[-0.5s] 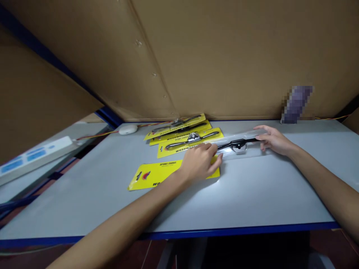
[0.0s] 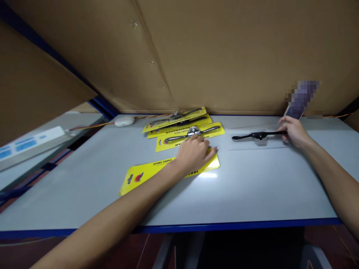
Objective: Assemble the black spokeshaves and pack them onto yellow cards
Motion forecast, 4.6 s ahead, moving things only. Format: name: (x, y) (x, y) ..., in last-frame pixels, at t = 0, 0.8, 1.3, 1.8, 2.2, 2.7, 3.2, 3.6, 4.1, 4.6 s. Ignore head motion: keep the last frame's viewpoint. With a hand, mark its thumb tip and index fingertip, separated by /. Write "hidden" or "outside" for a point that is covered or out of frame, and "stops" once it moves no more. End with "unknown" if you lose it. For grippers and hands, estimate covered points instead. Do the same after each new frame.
yellow backing card: (167, 171) (163, 178) (146, 166) (191, 149) (199, 143) (191, 157) (189, 177) (190, 178) (189, 180) (192, 181)
black spokeshave: (260, 135) (254, 139) (245, 147) (250, 144) (252, 141) (256, 136) (256, 139) (259, 139) (257, 140) (251, 144)
clear plastic blister: (260, 138) (254, 143) (246, 150) (251, 148) (253, 145) (257, 140) (258, 143) (259, 142) (258, 144) (253, 149)
left hand: (215, 148)/(205, 151) (210, 144)/(203, 147) (205, 120)/(192, 136) (215, 139)/(207, 148) (211, 139)/(207, 138) (217, 144)/(208, 143) (221, 154)/(206, 156) (220, 155)/(206, 157) (222, 154)/(206, 157) (225, 157)/(208, 160)
right hand: (281, 130)/(279, 123) (273, 127)/(271, 130) (259, 130)/(260, 135) (263, 125)/(266, 130) (267, 123)/(270, 128) (274, 119)/(276, 124) (272, 121)/(274, 126) (273, 120)/(276, 125) (274, 120)/(277, 125) (267, 123)/(269, 128)

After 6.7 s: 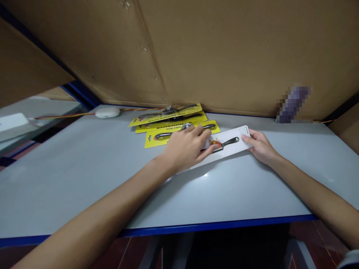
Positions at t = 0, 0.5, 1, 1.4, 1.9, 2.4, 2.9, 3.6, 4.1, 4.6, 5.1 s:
yellow backing card: (213, 151) (195, 151) (195, 151) (197, 146) (195, 147) (208, 157) (210, 159) (235, 148) (235, 147) (235, 144) (238, 144)
black spokeshave: hidden (203, 147) (202, 146) (205, 144) (205, 144) (214, 157) (212, 155) (240, 145) (238, 145) (241, 144) (243, 143)
clear plastic blister: (221, 148) (202, 149) (201, 147) (205, 144) (205, 145) (214, 158) (212, 157) (239, 147) (237, 147) (240, 145) (242, 144)
left hand: (217, 144)/(206, 140) (236, 187)/(229, 188) (226, 169)/(218, 173) (214, 149)/(215, 138) (212, 149)/(214, 143) (221, 167)/(227, 151) (208, 137)/(208, 142) (204, 141)/(203, 145) (202, 143)/(204, 146) (202, 138)/(205, 134) (206, 136)/(202, 145)
right hand: (240, 136)/(238, 136) (236, 152)/(227, 149) (244, 140)/(244, 143) (249, 139)/(256, 145) (249, 134)/(257, 146) (245, 139)/(254, 153) (228, 164)/(216, 152) (250, 150)/(244, 145) (240, 153)/(234, 139) (241, 149)/(236, 141) (243, 147)/(239, 140)

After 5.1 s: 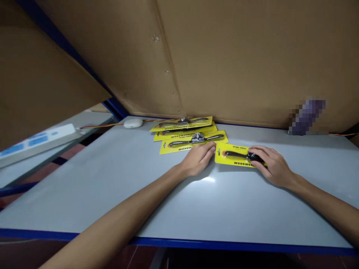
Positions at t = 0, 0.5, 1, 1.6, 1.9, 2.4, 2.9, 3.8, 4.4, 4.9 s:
yellow backing card: (247, 157) (248, 159) (248, 161) (250, 161) (249, 160) (249, 159) (248, 159) (245, 159) (224, 151) (217, 167)
black spokeshave: (252, 157) (254, 158) (254, 161) (254, 160) (253, 159) (253, 158) (253, 159) (253, 160) (257, 164) (259, 170)
clear plastic blister: (251, 158) (252, 159) (253, 162) (253, 161) (252, 161) (252, 159) (252, 160) (252, 161) (256, 164) (258, 170)
left hand: (215, 148)/(211, 156) (217, 155)/(212, 157) (221, 166)/(227, 155) (222, 160)/(227, 154) (221, 158)/(227, 154) (220, 156)/(224, 153) (220, 156)/(224, 151) (219, 154)/(221, 150) (196, 142)/(200, 138) (210, 149)/(213, 146)
right hand: (252, 160)/(248, 152) (254, 162)/(249, 154) (254, 168)/(248, 161) (250, 166)/(243, 152) (250, 165)/(244, 153) (251, 164)/(246, 153) (249, 164)/(245, 154) (248, 166)/(249, 157) (252, 167)/(254, 158) (256, 177)/(253, 167)

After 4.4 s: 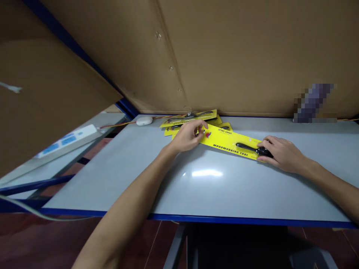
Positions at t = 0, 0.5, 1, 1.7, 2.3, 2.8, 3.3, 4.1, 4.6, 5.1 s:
yellow backing card: (230, 141) (224, 156) (222, 160) (221, 156) (211, 155) (209, 156) (207, 154) (208, 152) (204, 155) (204, 155)
black spokeshave: (262, 152) (265, 157) (259, 160) (263, 155) (269, 153) (268, 154) (269, 153) (270, 154) stops
clear plastic blister: (261, 152) (264, 158) (259, 161) (261, 156) (267, 155) (267, 156) (267, 155) (270, 152) (299, 133) (318, 141)
left hand: (203, 134)/(207, 130) (216, 139)/(219, 137) (229, 145)/(232, 144) (223, 140)/(228, 142) (216, 140)/(220, 141) (215, 140)/(219, 141) (211, 138)/(215, 139) (210, 136)/(216, 136) (206, 134)/(210, 134) (204, 133)/(207, 131)
right hand: (258, 155)/(259, 147) (262, 164)/(259, 155) (257, 168)/(253, 158) (263, 160)/(257, 152) (268, 157)/(263, 150) (268, 157)/(262, 150) (268, 155)/(264, 147) (273, 151)/(268, 142) (294, 135)/(291, 131) (281, 141)/(290, 146)

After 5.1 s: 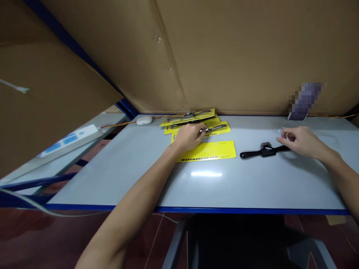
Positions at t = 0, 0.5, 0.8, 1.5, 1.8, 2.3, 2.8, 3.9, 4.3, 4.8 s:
black spokeshave: (268, 151) (259, 147) (256, 145) (260, 138) stops
spokeshave packaged on yellow card: (201, 131) (201, 130) (202, 131) (210, 125) (234, 148) (246, 164) (246, 168) (250, 157) (252, 152) (253, 152)
left hand: (203, 131)/(205, 130) (204, 130)/(201, 125) (207, 133)/(202, 126) (213, 130)/(208, 118) (239, 156)/(236, 139) (253, 174)/(252, 158) (214, 137)/(220, 135) (223, 133)/(226, 137) (224, 127)/(222, 138) (227, 129)/(226, 137)
right hand: (275, 138)/(284, 143) (267, 151)/(272, 150) (264, 148)/(266, 147) (268, 142)/(266, 140) (276, 140)/(269, 142) (249, 173)/(242, 148) (251, 178)/(244, 161) (256, 165)/(249, 145) (258, 161)/(253, 141) (259, 160)/(254, 141)

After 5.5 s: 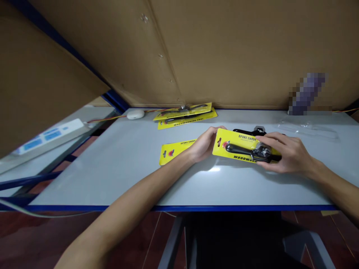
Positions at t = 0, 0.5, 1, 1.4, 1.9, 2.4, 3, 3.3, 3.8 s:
spokeshave packaged on yellow card: (252, 149) (252, 148) (254, 146) (256, 144) (255, 145) (255, 148) (252, 146) (246, 145) (230, 141)
left hand: (224, 132)/(223, 136) (221, 123)/(223, 130) (220, 119)/(219, 127) (222, 126)/(219, 127) (222, 124)/(220, 129) (226, 124)/(223, 134) (221, 116)/(218, 128) (222, 121)/(212, 126) (198, 114)/(187, 115)
right hand: (259, 157)/(255, 138) (259, 156)/(255, 141) (260, 153)/(257, 138) (262, 151)/(259, 137) (261, 152)/(256, 139) (261, 153)/(255, 141) (260, 152)/(256, 139) (260, 153)/(255, 139) (260, 155)/(256, 140)

